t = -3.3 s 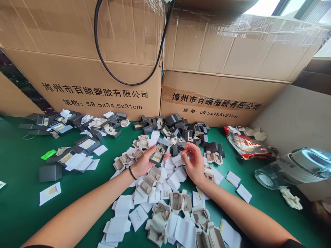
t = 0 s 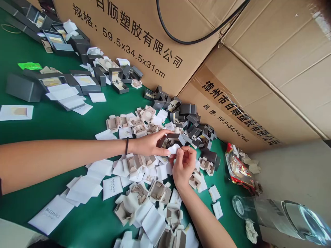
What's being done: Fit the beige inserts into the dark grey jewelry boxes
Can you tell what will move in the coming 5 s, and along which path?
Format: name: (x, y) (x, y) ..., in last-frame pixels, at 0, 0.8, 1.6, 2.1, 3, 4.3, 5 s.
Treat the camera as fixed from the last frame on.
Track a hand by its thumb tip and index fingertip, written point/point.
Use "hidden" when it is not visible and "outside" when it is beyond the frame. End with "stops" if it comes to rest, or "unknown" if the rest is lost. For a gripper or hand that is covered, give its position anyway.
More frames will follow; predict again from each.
dark grey jewelry box: (170, 143) (170, 141) (170, 140) (170, 139) (170, 140) (162, 132) (163, 133)
white paper card: (174, 149) (169, 144) (166, 140) (165, 139) (165, 141) (163, 130) (163, 132)
left hand: (168, 154)/(176, 136) (168, 148)/(175, 134) (164, 145)/(173, 132) (164, 144)/(171, 132) (163, 144)/(171, 133) (165, 138)/(168, 129) (165, 139)/(167, 131)
right hand: (181, 149)/(182, 150) (172, 153)/(174, 151) (171, 153)/(165, 146) (171, 153)/(166, 146) (168, 153)/(167, 141) (175, 149)/(174, 139) (171, 147)/(171, 144)

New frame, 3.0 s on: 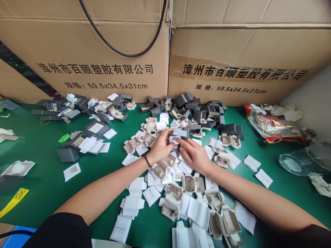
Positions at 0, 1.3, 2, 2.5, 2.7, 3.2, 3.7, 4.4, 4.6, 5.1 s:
dark grey jewelry box: (178, 137) (167, 134) stops
white paper card: (174, 140) (167, 132) stops
white paper envelope: hidden hidden hidden hidden hidden (197, 149) (195, 148) (194, 148) (195, 150) (182, 144)
right hand: (181, 148)/(176, 139) (186, 142)/(182, 134) (184, 142)/(183, 139) (188, 138)/(188, 138) (190, 136)/(187, 134) (197, 147)/(199, 145) (200, 153)/(198, 154) (201, 152)/(194, 149) (199, 151)/(196, 149) (183, 148)/(180, 144)

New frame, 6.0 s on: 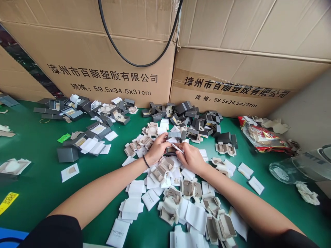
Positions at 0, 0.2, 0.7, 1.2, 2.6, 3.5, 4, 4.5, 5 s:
dark grey jewelry box: (172, 143) (172, 143) (173, 144) (174, 144) (174, 145) (180, 146) stops
white paper envelope: (177, 147) (177, 149) (177, 150) (178, 153) (178, 146) (180, 141) stops
left hand: (173, 143)/(173, 139) (173, 139)/(172, 140) (174, 140)/(173, 140) (176, 142)/(175, 140) (174, 139)/(175, 138) (176, 141)/(180, 138) (177, 141)/(180, 140) stops
right hand: (177, 151)/(178, 150) (177, 152)/(178, 151) (176, 153)/(178, 153) (177, 155)/(177, 153) (184, 149)/(181, 147) (188, 144)/(183, 139) (187, 144)/(184, 142) (187, 144)/(185, 144) (187, 144)/(185, 145)

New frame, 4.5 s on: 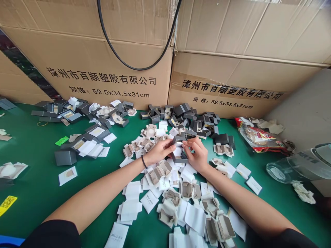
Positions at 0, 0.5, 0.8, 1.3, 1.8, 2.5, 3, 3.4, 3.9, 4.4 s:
dark grey jewelry box: (179, 149) (180, 149) (180, 149) (180, 149) (177, 152) (176, 153) (166, 142) stops
left hand: (177, 147)/(180, 144) (177, 146)/(179, 143) (177, 147)/(180, 143) (178, 147)/(179, 145) (176, 146)/(177, 146) (177, 147)/(177, 147) (168, 138)/(169, 139) stops
right hand: (185, 146)/(183, 145) (185, 145)/(184, 147) (186, 145)/(184, 146) (185, 145)/(183, 146) (183, 145)/(185, 142) (181, 147)/(181, 143) (174, 151)/(171, 149) (174, 152)/(172, 152) (173, 155)/(172, 152) (176, 150)/(175, 151)

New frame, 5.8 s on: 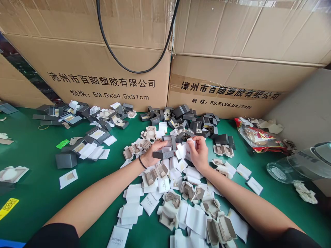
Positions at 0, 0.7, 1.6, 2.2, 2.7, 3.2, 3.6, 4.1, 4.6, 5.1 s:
dark grey jewelry box: (165, 147) (166, 147) (160, 140) (165, 142) stops
beige insert with white backing: (182, 150) (180, 149) (175, 145) (176, 145) (177, 147) stops
left hand: (168, 142)/(175, 143) (169, 141)/(174, 140) (161, 135)/(167, 134) (166, 138)/(171, 137) stops
right hand: (190, 141)/(192, 142) (185, 144)/(186, 139) (175, 154)/(177, 137) (176, 153)/(178, 137) (176, 153)/(176, 138) stops

